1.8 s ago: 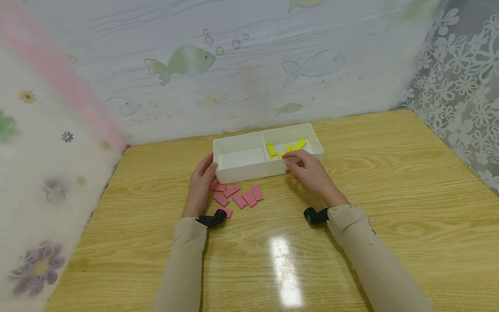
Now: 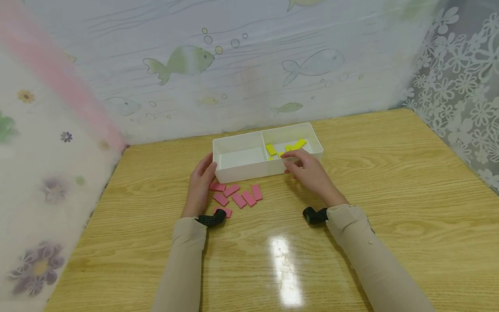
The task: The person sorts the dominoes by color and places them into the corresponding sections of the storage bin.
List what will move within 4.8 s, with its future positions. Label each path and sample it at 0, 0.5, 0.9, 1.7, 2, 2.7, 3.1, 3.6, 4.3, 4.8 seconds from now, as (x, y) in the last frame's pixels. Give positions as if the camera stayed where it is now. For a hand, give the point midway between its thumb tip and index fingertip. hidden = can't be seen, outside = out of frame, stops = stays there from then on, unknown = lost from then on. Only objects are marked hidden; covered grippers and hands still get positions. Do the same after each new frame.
left hand: (211, 158) (211, 158) (212, 157) (213, 164) (214, 169) (215, 182) (215, 186) (214, 188) (214, 189) (209, 184)
right hand: (280, 160) (281, 160) (281, 160) (281, 160) (281, 160) (281, 160) (280, 160) (283, 158) (289, 153) (303, 144)

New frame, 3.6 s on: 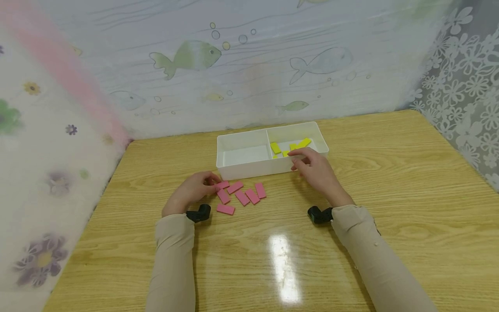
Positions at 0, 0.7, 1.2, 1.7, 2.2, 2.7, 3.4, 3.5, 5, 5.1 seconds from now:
pink domino: (221, 185) (221, 186) (215, 181) (205, 176) (200, 165) (205, 155) (222, 157) (224, 155) (250, 162) (250, 162)
left hand: (218, 185) (218, 187) (213, 181) (204, 176) (201, 165) (204, 158) (221, 161) stops
right hand: (288, 157) (295, 152) (309, 144) (320, 140) (319, 140) stops

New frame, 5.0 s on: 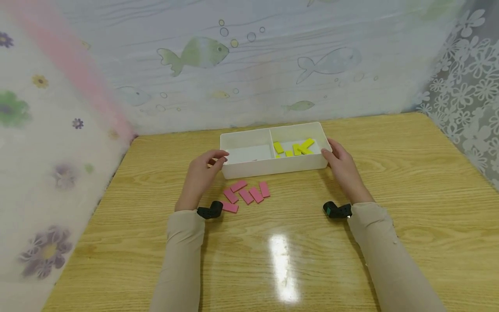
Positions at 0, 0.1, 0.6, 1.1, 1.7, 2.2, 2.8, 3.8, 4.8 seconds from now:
left hand: (225, 158) (224, 158) (226, 167) (228, 173) (231, 183) (235, 187) (234, 191) (236, 189) (236, 180)

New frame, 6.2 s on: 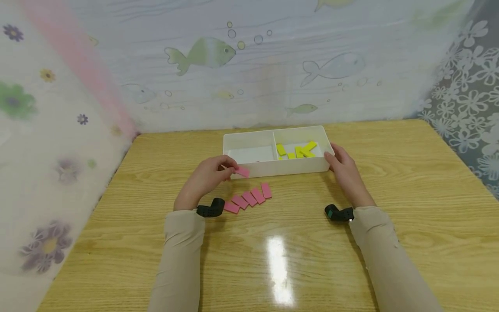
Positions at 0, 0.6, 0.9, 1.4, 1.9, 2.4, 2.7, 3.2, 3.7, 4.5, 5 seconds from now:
pink domino: (242, 172) (241, 157) (241, 156) (239, 157) (241, 156) (248, 152) stops
left hand: (234, 169) (234, 158) (235, 159) (234, 159) (233, 158) (234, 159) (233, 159) (235, 162) (242, 174) (252, 185) (260, 189)

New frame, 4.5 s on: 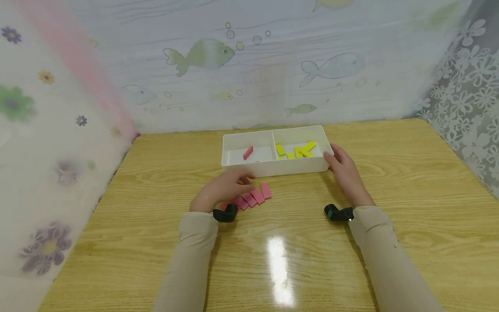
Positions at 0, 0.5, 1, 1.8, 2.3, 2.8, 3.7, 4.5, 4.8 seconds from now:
pink domino: (266, 191) (266, 191) (266, 191) (265, 193) (262, 187) (259, 183) (250, 174) (246, 161) (245, 160)
left hand: (252, 184) (261, 189) (262, 194) (263, 193) (261, 188) (259, 183) (248, 170) (243, 159) (240, 159)

